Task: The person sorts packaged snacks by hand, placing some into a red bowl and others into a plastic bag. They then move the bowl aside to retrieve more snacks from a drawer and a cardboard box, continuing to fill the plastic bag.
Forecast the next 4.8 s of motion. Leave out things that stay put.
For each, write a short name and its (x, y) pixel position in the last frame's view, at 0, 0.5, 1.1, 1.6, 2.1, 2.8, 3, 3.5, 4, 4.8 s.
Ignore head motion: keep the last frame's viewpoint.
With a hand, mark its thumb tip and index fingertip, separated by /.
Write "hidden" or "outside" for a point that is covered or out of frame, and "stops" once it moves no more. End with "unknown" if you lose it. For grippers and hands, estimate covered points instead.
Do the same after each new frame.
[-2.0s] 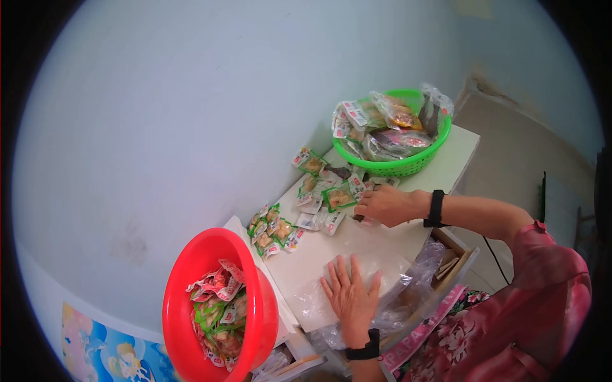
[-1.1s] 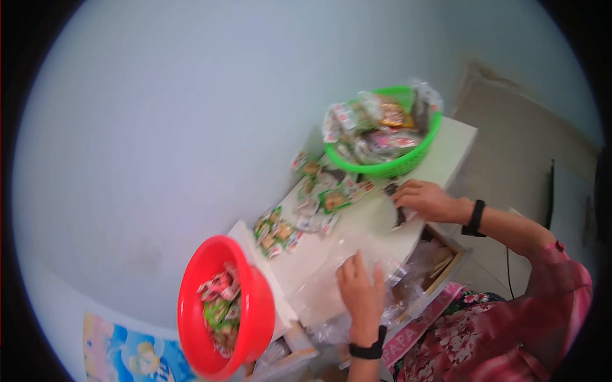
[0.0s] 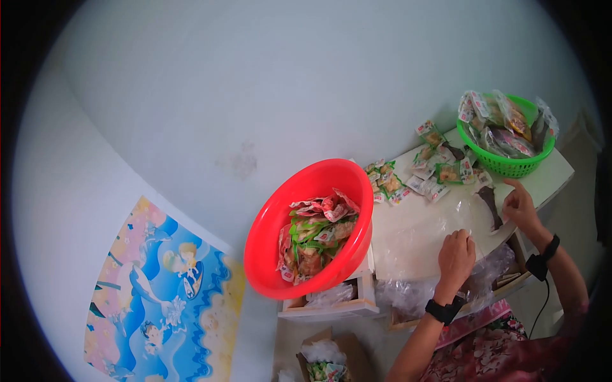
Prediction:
clear zip bag: (427, 241) (421, 247) (422, 243) (423, 248) (423, 243) (448, 237) (446, 235) (446, 231) (441, 230) (439, 229)
packaged dark duck leg snack: (489, 203) (494, 222) (485, 217) (501, 199) (489, 230) (459, 237) (449, 236) (440, 227) (431, 223) (431, 231)
left hand: (470, 237)/(465, 238) (473, 240)/(470, 241) (473, 238)/(468, 241) (464, 236)/(461, 237) (455, 233)/(453, 233) (496, 238)/(495, 236) (495, 238)/(494, 230) (498, 257)/(497, 244) (483, 252)/(483, 247) (472, 248)/(469, 245)
right hand: (505, 209)/(505, 181) (507, 224)/(508, 201) (510, 244)/(500, 232) (532, 209)/(527, 206) (521, 227)/(517, 227) (499, 232)/(493, 228) (492, 231)/(486, 225) (477, 232)/(471, 224) (458, 224)/(458, 207) (464, 176)/(463, 170)

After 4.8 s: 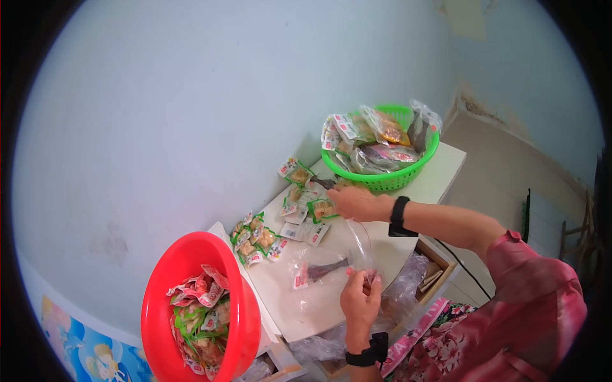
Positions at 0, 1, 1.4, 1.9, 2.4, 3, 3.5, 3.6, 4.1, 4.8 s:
clear zip bag: (333, 267) (327, 277) (333, 277) (340, 276) (348, 275) (345, 272) (359, 275) (357, 277) (351, 287) (342, 282)
packaged dark duck leg snack: (320, 271) (320, 271) (320, 271) (320, 271) (320, 271) (320, 271) (320, 271) (320, 271) (325, 285) (320, 284)
packaged dark duck leg snack: hidden (308, 206) (352, 193) (434, 204) (439, 200) (415, 234) (372, 284) (365, 297) (343, 303) (315, 312)
packaged dark duck leg snack: (325, 182) (325, 182) (325, 182) (325, 182) (325, 182) (325, 182) (325, 182) (325, 182) (325, 182) (344, 186)
small green snack packet: (323, 209) (287, 245) stops
left hand: (377, 277)/(373, 274) (378, 277)/(373, 272) (379, 278)/(374, 274) (378, 277)/(368, 271) (376, 279)/(366, 277) (371, 277)/(367, 279) (410, 268)/(407, 264) (406, 275)/(402, 270) (359, 289)/(335, 278) (362, 293)/(342, 276)
right hand: (342, 207)/(339, 201) (330, 211)/(316, 201) (344, 207)/(346, 198) (411, 206)/(408, 192) (435, 199)/(434, 200) (425, 225)/(430, 226) (385, 269)/(385, 269) (384, 277)/(382, 273) (362, 276)/(361, 271) (350, 212)/(353, 207)

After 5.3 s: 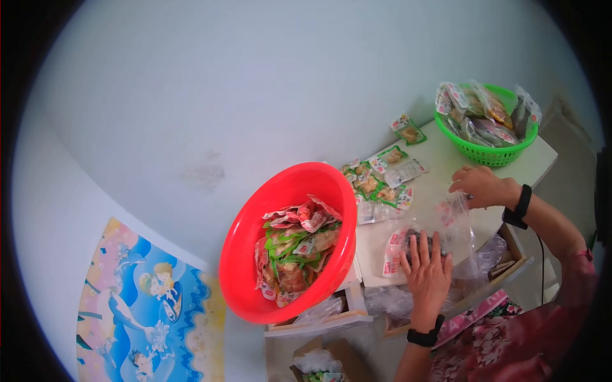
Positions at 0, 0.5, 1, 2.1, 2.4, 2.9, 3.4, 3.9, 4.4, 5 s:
red plastic bowl of snacks: (288, 244) (288, 244) (288, 244) (288, 244) (288, 244) (288, 244) (286, 243) (307, 270) (314, 272) (308, 276)
clear zip bag: (430, 244) (434, 242) (456, 240) (465, 232) (462, 239) (455, 243) (449, 241) (447, 243) (455, 244) (450, 242)
packaged dark duck leg snack: (413, 237) (415, 237) (435, 235) stops
packaged dark duck leg snack: (407, 261) (420, 255) (483, 237) (483, 237) (483, 237) (449, 252) (439, 260) stops
packaged dark duck leg snack: (456, 198) (474, 193) (498, 192) (479, 231) (442, 234) (433, 225) stops
left hand: (448, 255)/(435, 234) (448, 254)/(435, 234) (458, 250)/(434, 230) (488, 238)/(487, 229) (507, 232)/(508, 224) (461, 254)/(453, 244) (313, 301)/(287, 292) (335, 335)/(328, 337) (337, 344)/(329, 344) (358, 354)/(342, 352)
right hand: (467, 208)/(454, 192) (490, 206)/(493, 183) (508, 206)/(509, 187) (497, 234)/(488, 221) (453, 239)/(446, 213) (458, 229)/(461, 215) (468, 218)/(466, 217) stops

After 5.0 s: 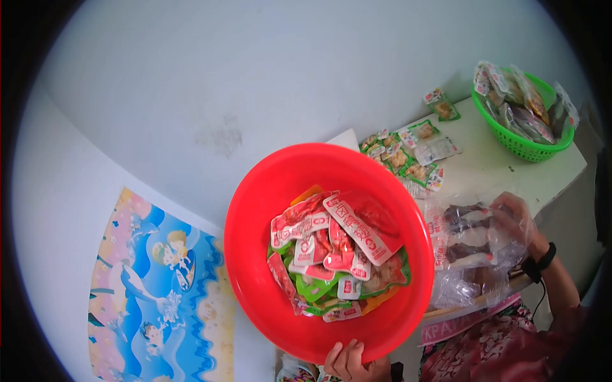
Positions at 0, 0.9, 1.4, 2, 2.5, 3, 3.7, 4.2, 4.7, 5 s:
red plastic bowl of snacks: (329, 254) (333, 247) (334, 242) (335, 243) (307, 213) (313, 196) (333, 211) stops
clear zip bag: (478, 234) (485, 234) (487, 234) (479, 237) (481, 234) (486, 232) (476, 231) (490, 218) (504, 211) (502, 214)
cardboard box of snacks: (381, 349) (381, 349) (381, 349) (381, 349) (381, 349) (381, 349) (381, 349) (331, 352) (334, 350) (336, 350)
left hand: (377, 349)/(360, 345) (375, 339)/(368, 347) (379, 338)/(374, 334) (365, 333)/(354, 333) (335, 274)/(319, 272) (380, 268)/(359, 255) (426, 335)/(425, 329) (369, 375)/(366, 373) (369, 370)/(361, 368) (371, 366)/(368, 369)
right hand: (497, 214)/(495, 212) (497, 213)/(497, 212) (496, 212)/(495, 210) (496, 214)/(495, 210) (500, 213)/(499, 210) (509, 211)/(509, 205) (501, 218)/(497, 207) (511, 211)/(502, 196) (513, 207)/(510, 189) (504, 218)/(501, 198)

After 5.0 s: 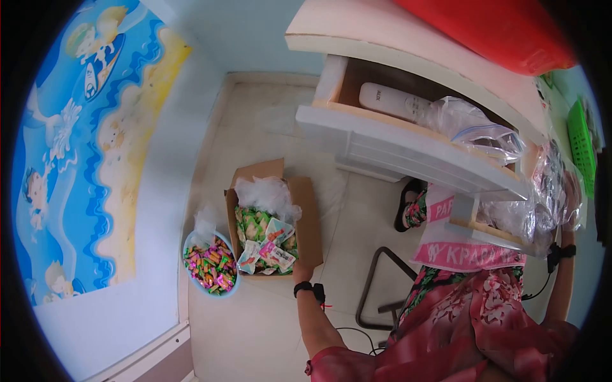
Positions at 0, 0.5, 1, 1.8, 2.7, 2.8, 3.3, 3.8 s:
clear zip bag: (557, 186) (559, 189) (563, 192) (572, 199) (564, 193) stops
cardboard box of snacks: (274, 223) (303, 240) (321, 245) stops
bunch of empty clear plastic bags: (268, 197) (268, 197) (311, 223) (321, 223) (311, 224) (308, 225) (303, 227) (294, 233)
left hand: (313, 260)/(306, 261) (355, 267)/(348, 267) (316, 233)/(280, 232) (329, 228)/(306, 219) (306, 233)/(287, 231) (306, 234)/(286, 231) (298, 234)/(290, 228) (287, 247)/(281, 241)

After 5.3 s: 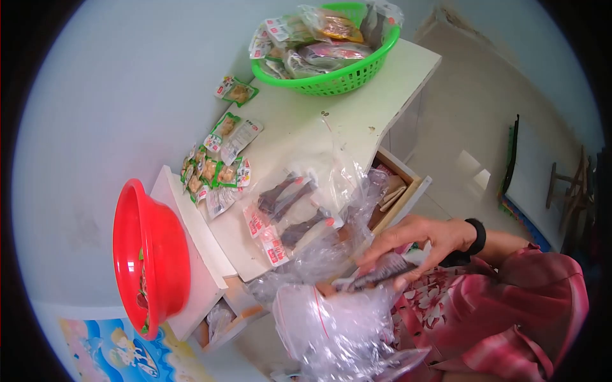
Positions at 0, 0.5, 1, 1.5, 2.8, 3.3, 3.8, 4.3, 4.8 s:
packaged dark duck leg snack: (382, 272) (401, 191) (390, 191) (380, 206) (338, 255) (399, 138) (447, 181) (354, 185) (393, 133)
bunch of empty clear plastic bags: (337, 332) (321, 267) (320, 252) (292, 270) (322, 267) stops
left hand: (292, 323)/(277, 325) (314, 294)/(290, 299) (344, 273)/(325, 258) (343, 261)/(328, 237) (354, 251)/(331, 238) (341, 218)/(319, 211) (432, 199)/(379, 144) (373, 187)/(338, 187) (364, 172)/(332, 169)
right hand: (395, 283)/(364, 262) (420, 191)/(406, 178) (405, 191)/(394, 173) (396, 207)/(381, 196) (383, 265)/(364, 251) (431, 139)/(420, 141) (458, 159)/(453, 157) (419, 203)/(401, 186) (437, 144)/(434, 145)

